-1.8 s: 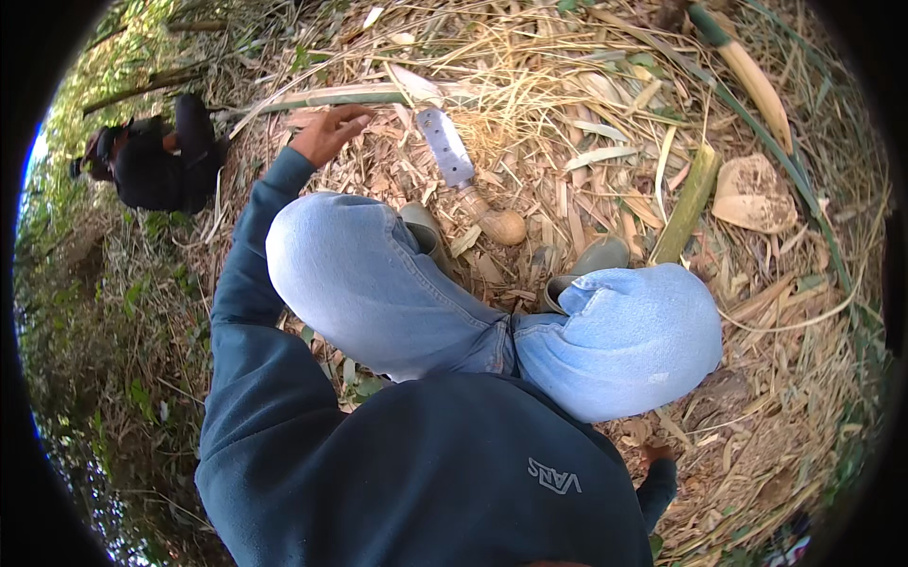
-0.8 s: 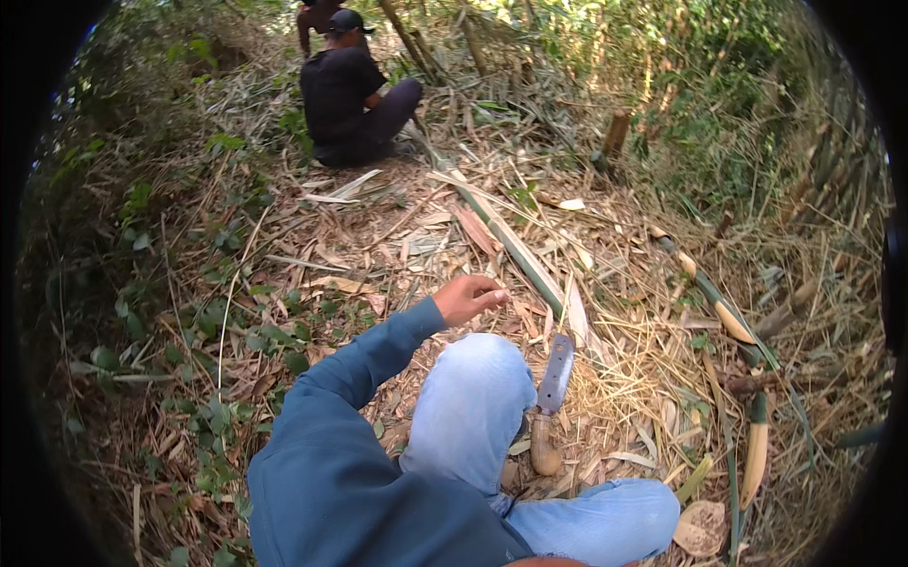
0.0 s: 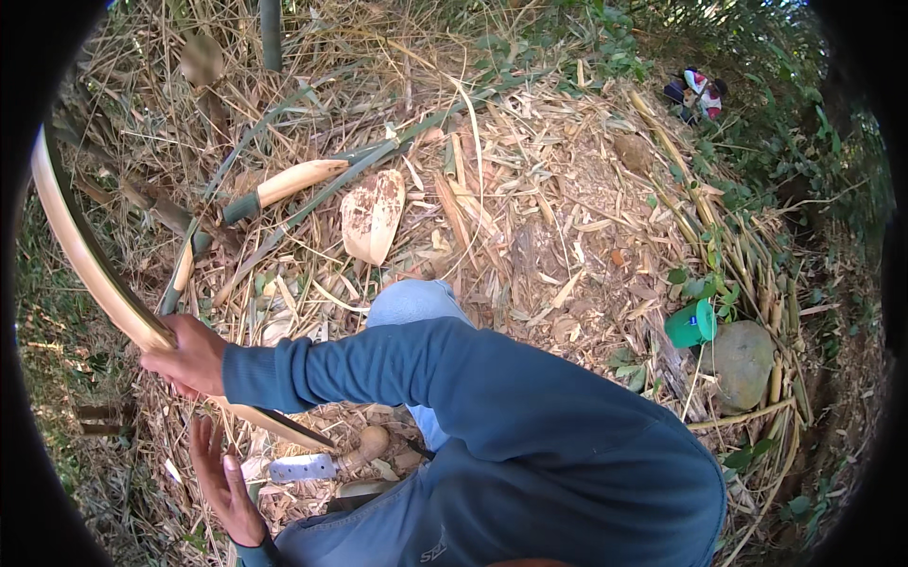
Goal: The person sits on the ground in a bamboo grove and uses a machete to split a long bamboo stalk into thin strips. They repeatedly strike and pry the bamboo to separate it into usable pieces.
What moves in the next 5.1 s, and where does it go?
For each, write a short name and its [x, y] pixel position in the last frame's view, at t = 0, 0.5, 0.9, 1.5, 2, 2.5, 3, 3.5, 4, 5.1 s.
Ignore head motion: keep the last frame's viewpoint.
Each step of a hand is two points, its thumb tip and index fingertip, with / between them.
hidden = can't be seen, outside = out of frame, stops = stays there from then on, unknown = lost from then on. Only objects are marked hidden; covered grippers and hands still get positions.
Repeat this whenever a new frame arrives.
machete with wooden handle: [329, 464] [329, 464] [329, 464] [329, 464] [324, 458] [261, 381] [291, 283] [300, 238] [280, 177] [219, 208]
wide split bamboo slat: [145, 329] [221, 309] [240, 324] [183, 450] [175, 465] [172, 435] [230, 420] [165, 333] [149, 279] [153, 331]
left hand: [224, 458]/[194, 421] [284, 395]/[295, 386] [279, 410]/[298, 398] [185, 466]/[181, 456] [204, 499]/[205, 494] [205, 493]/[209, 486] [217, 485]/[212, 476] [95, 348]/[100, 349] [97, 265]/[94, 244] [108, 332]/[105, 324]
right hand: [147, 361]/[150, 355] [183, 251]/[179, 267] [209, 225]/[203, 241] [246, 392]/[244, 388] [365, 455]/[342, 435] [275, 384]/[280, 389] [285, 287]/[285, 293] [294, 253]/[295, 257] [318, 231]/[319, 190] [223, 153]/[235, 138]

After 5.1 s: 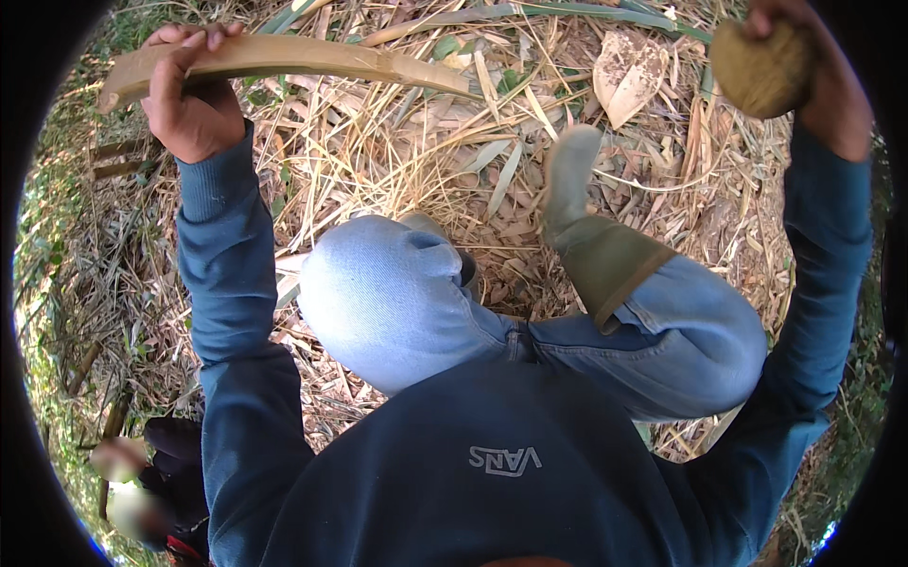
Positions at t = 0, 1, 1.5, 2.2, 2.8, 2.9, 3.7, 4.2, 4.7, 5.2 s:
machete with wooden handle: [763, 60] [394, 154] [383, 150] [391, 116] [423, 90] [409, 113] [393, 122] [391, 113] [394, 109] [419, 82]
wide split bamboo slat: [298, 57] [371, 171] [377, 173] [388, 191] [383, 203] [382, 208] [382, 210] [342, 183] [322, 228] [313, 200]
left hand: [184, 48]/[181, 32] [340, 307]/[249, 303] [403, 273]/[321, 307] [422, 303]/[362, 328] [411, 325]/[351, 350] [411, 333]/[351, 359] [410, 336]/[359, 363] [324, 323]/[286, 317] [278, 415]/[248, 401] [239, 371]/[213, 352]
right hand: outside [494, 140]/[482, 120] [482, 145]/[470, 125] [465, 131]/[472, 118] [474, 106]/[479, 99] [479, 127]/[485, 118] [457, 131]/[464, 122] [436, 130]/[437, 127] [444, 132]/[448, 130] [449, 120]/[453, 119]

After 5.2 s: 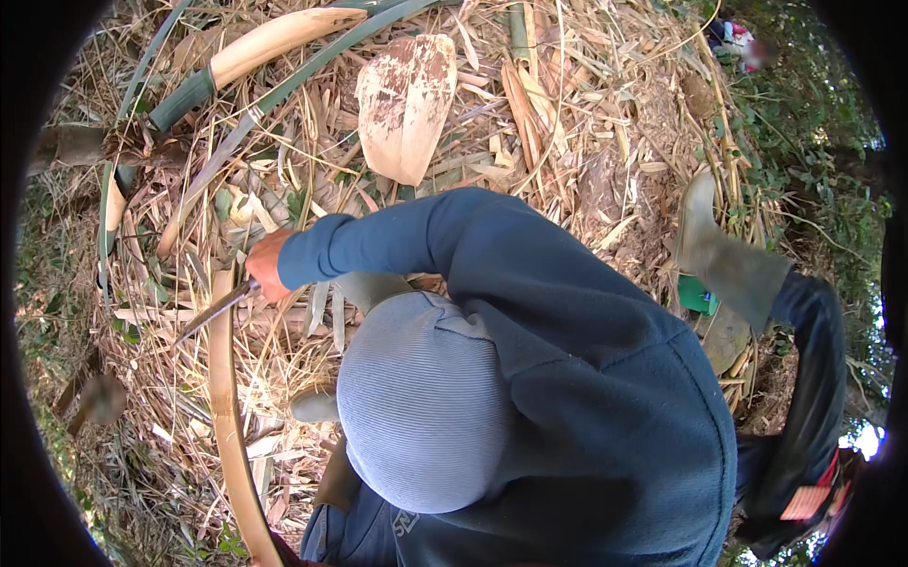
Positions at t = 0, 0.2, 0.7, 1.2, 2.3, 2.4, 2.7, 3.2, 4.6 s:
machete with wooden handle: [221, 305] [224, 314] [242, 305] [250, 255] [264, 310] [257, 315] [257, 318] [268, 288] [249, 396]
wide split bamboo slat: [228, 425] [224, 423] [245, 469] [237, 481] [227, 471] [229, 483] [237, 497] [237, 496] [266, 514]
left hand: outside/[248, 563] outside/[242, 563] outside outside outside outside outside outside outside
right hand: [276, 291]/[281, 281] [278, 296]/[280, 286] [290, 275]/[290, 263] [290, 239]/[295, 227] [300, 302]/[306, 287] [298, 300]/[303, 285] [298, 292]/[306, 277] [304, 270]/[313, 257] [297, 371]/[289, 355]

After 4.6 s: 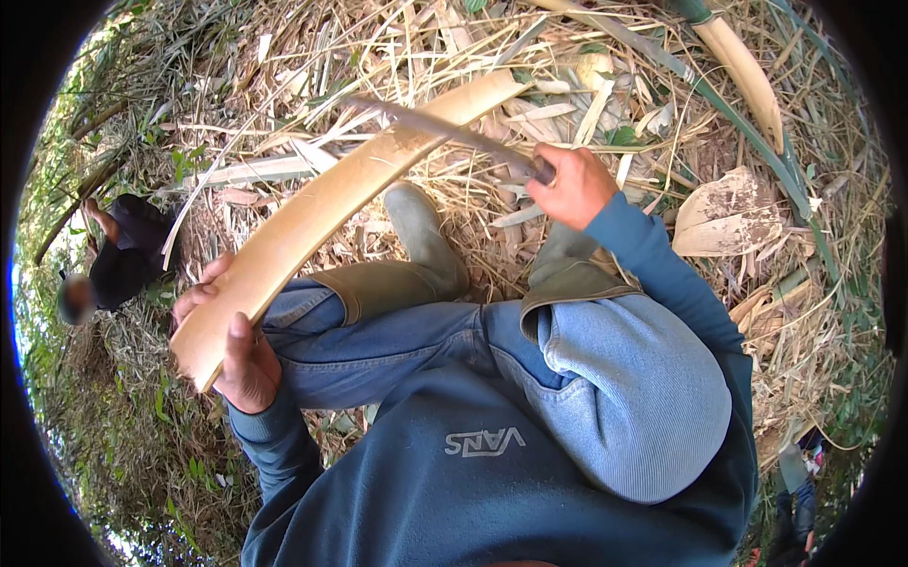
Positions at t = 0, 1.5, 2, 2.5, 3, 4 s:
machete with wooden handle: [461, 135] [543, 112] [567, 113] [431, 154] [450, 124] [527, 105]
wide split bamboo slat: [324, 206] [338, 178] [329, 183] [333, 174] [334, 172] [413, 114]
left hand: [231, 318]/[204, 288] [214, 298]/[193, 271] [178, 308]/[192, 288] [173, 282]/[203, 276] [174, 278]/[204, 275] [127, 242]/[147, 196]
right hand: [528, 188]/[536, 172] [588, 154]/[600, 154] [603, 159]/[613, 161] [522, 199]/[522, 174] [530, 185]/[535, 164] [569, 158]/[575, 155]

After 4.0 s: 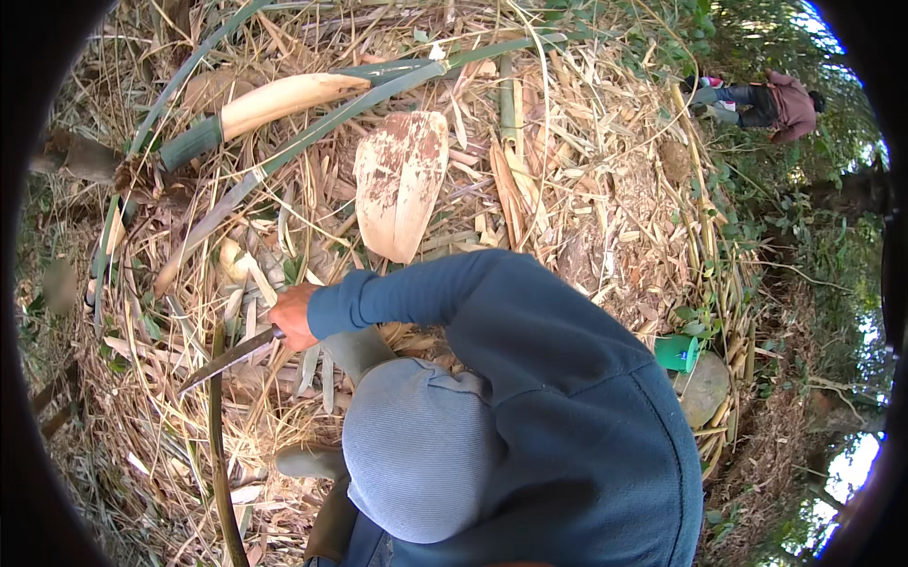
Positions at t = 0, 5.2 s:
wide split bamboo slat: [217, 451] [183, 498]
right hand: [291, 336]/[294, 325] [291, 317]/[292, 304]

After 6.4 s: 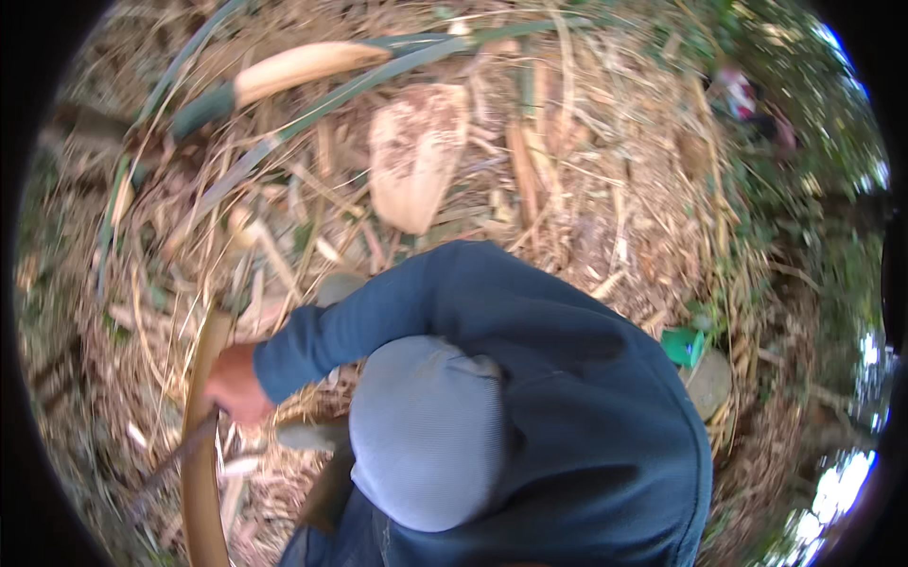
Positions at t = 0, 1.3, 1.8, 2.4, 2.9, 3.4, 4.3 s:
machete with wooden handle: [177, 456] [215, 333] [243, 297] [210, 418] [212, 375] [217, 347] [248, 265]
wide split bamboo slat: [200, 454] [212, 502] [216, 506] [224, 518] [223, 512] [223, 504] outside
right hand: [242, 411]/[239, 404] [267, 326]/[272, 314] [284, 284]/[288, 274] [266, 396]/[265, 380] [261, 358]/[267, 344] [269, 316]/[275, 307] [276, 263]/[281, 249]

